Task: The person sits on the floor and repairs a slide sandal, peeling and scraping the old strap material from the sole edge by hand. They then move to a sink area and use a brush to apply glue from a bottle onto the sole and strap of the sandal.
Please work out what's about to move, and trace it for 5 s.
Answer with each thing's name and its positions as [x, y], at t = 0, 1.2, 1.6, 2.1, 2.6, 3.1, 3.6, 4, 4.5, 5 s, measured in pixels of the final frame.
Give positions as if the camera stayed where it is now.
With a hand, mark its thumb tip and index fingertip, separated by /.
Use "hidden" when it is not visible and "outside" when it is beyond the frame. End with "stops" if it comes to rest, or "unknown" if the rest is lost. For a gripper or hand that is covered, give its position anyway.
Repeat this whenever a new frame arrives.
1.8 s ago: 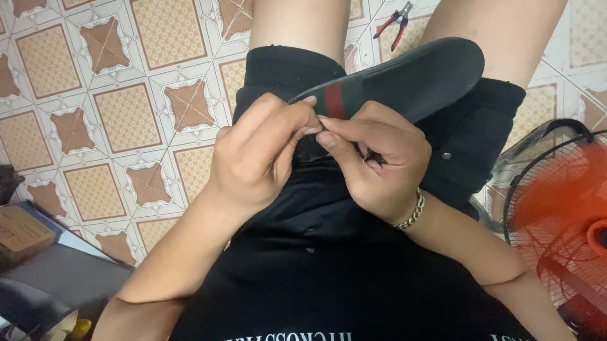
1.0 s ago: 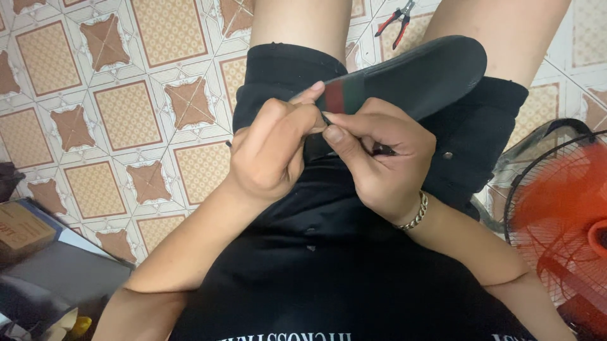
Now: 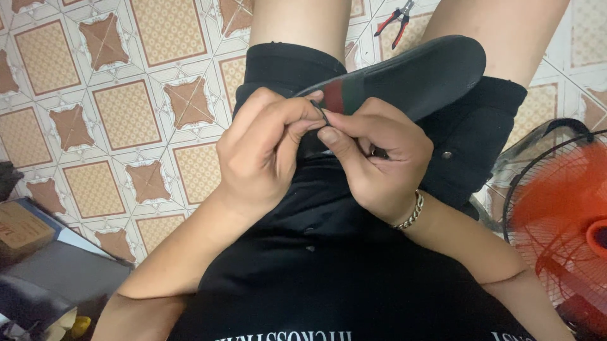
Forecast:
black slide sandal with striped strap: [387, 87] [337, 123] [335, 126] [331, 137] [362, 101] [359, 93] [346, 108] [325, 132] [332, 136] [341, 130]
small black thread snips: [377, 152] [384, 94] [382, 96] [367, 107] [417, 75] [386, 97] [389, 99] [393, 113] [362, 125] [349, 150]
left hand: [316, 112]/[310, 106] [279, 97]/[278, 54] [270, 99]/[276, 70] [282, 81]/[277, 79] outside [309, 72]/[283, 1] [295, 71]/[268, 15] [302, 110]/[280, 58] [301, 97]/[304, 77] [311, 114]/[311, 101]
right hand: [324, 130]/[327, 115] [328, 75]/[329, 69] [323, 78]/[326, 70] [311, 95]/[315, 73] [389, 71]/[402, 54] [352, 101]/[365, 69] [344, 118]/[363, 71] [340, 139]/[385, 75] [347, 126]/[359, 114] [351, 156]/[357, 143]

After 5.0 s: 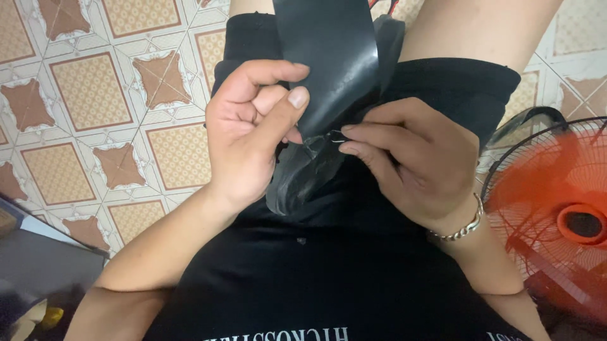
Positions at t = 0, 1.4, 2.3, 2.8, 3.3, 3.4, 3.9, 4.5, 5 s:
black slide sandal with striped strap: [334, 114] [336, 118] [335, 114] [328, 117] [297, 111] [292, 112] [315, 114] [324, 117] [323, 126]
small black thread snips: [341, 136] [369, 177] [366, 158] [392, 107] [326, 68] [326, 67] [356, 77] [323, 96] [306, 100]
left hand: [301, 95]/[301, 80] [296, 100]/[297, 87] [296, 109]/[298, 92] [281, 89]/[282, 77] [257, 71]/[255, 49] [258, 89]/[251, 57] [292, 121]/[282, 35] [299, 141]/[300, 43] [303, 145]/[306, 52]
right hand: [344, 143]/[351, 129] [336, 171]/[342, 169] [333, 146]/[343, 148] [357, 106]/[370, 85] [286, 73]/[299, 87] [286, 72]/[317, 92] [311, 69]/[355, 92] [327, 102]/[331, 89] [313, 99]/[313, 93]

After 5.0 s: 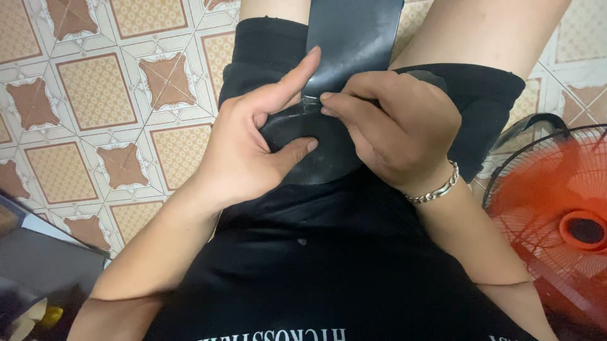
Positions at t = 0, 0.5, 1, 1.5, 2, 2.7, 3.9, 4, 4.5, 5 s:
black slide sandal with striped strap: [334, 128] [331, 130] [333, 129] [333, 130] [335, 128] [356, 123] [349, 120] [348, 120] [349, 118] [347, 104]
small black thread snips: [319, 102] [315, 104] [316, 105] [317, 107] [327, 107] [442, 86] [390, 74] [391, 81] [409, 84] [360, 173]
left hand: [313, 146]/[320, 56] [317, 147]/[323, 60] [316, 148]/[322, 61] [316, 150]/[326, 62] [316, 146]/[319, 59] [307, 138]/[305, 42] [310, 139]/[305, 41] [307, 140]/[302, 42] [305, 136]/[298, 38] [284, 97]/[284, 37]
right hand: [325, 102]/[327, 96] [339, 98]/[329, 97] [338, 100]/[330, 100] [329, 97]/[330, 99] [334, 99]/[343, 101] [405, 67]/[426, 37] [350, 73]/[357, 66] [352, 81]/[357, 72] [374, 79]/[370, 64] [329, 173]/[321, 145]

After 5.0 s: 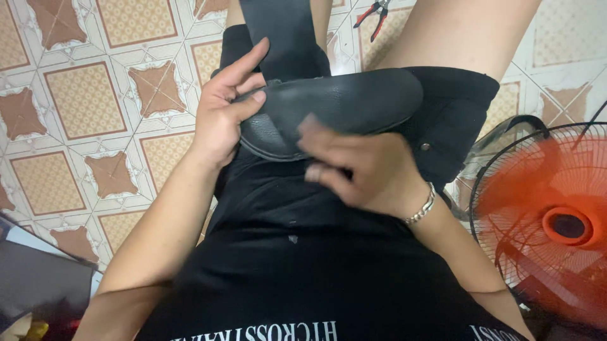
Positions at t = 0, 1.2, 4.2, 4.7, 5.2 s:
black slide sandal with striped strap: [327, 106] outside hidden hidden hidden
small black thread snips: [340, 170] [444, 1] hidden hidden hidden
left hand: [266, 101]/[265, 43] outside unknown
right hand: [310, 172]/[302, 144] outside unknown

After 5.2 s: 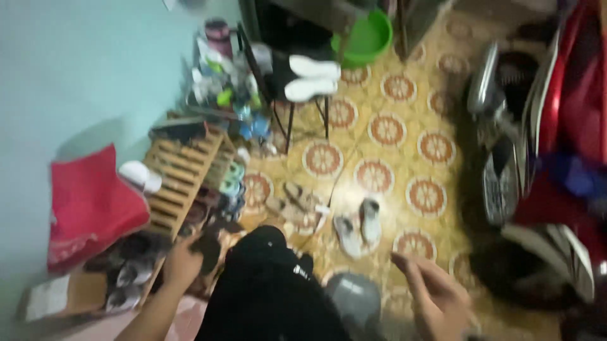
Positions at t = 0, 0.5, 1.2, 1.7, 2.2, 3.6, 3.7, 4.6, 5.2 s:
black slide sandal with striped strap: [207, 248] [241, 213] [311, 140] [323, 128] [335, 116] [307, 42] [308, 51] stops
left hand: [195, 253]/[199, 232] [246, 211]/[244, 204] [311, 159]/[295, 158] unknown
right hand: [408, 266]/[400, 256] [403, 84]/[402, 86] outside outside outside outside outside outside outside

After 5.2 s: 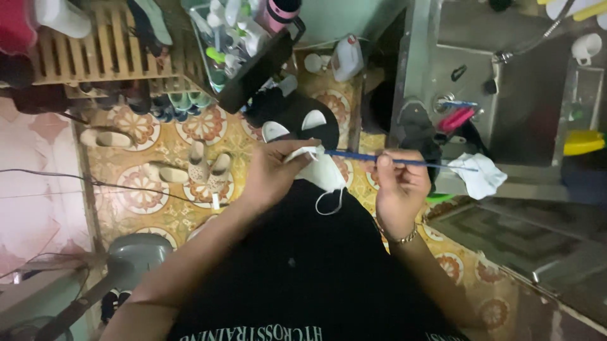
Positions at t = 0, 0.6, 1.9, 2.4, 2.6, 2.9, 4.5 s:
blue-handled paintbrush: [387, 159] [374, 179] [488, 154] [505, 149] [486, 125] [466, 93] [248, 50]
white face mask: [320, 170] [302, 172] [386, 17] hidden hidden hidden hidden
left hand: [312, 156]/[318, 145] [301, 158]/[308, 136] outside unknown
right hand: [384, 159]/[386, 156] [367, 177]/[374, 175] [510, 164]/[508, 165] [520, 148]/[515, 151] [510, 124]/[503, 126] [475, 88]/[464, 88] [235, 47]/[238, 48]

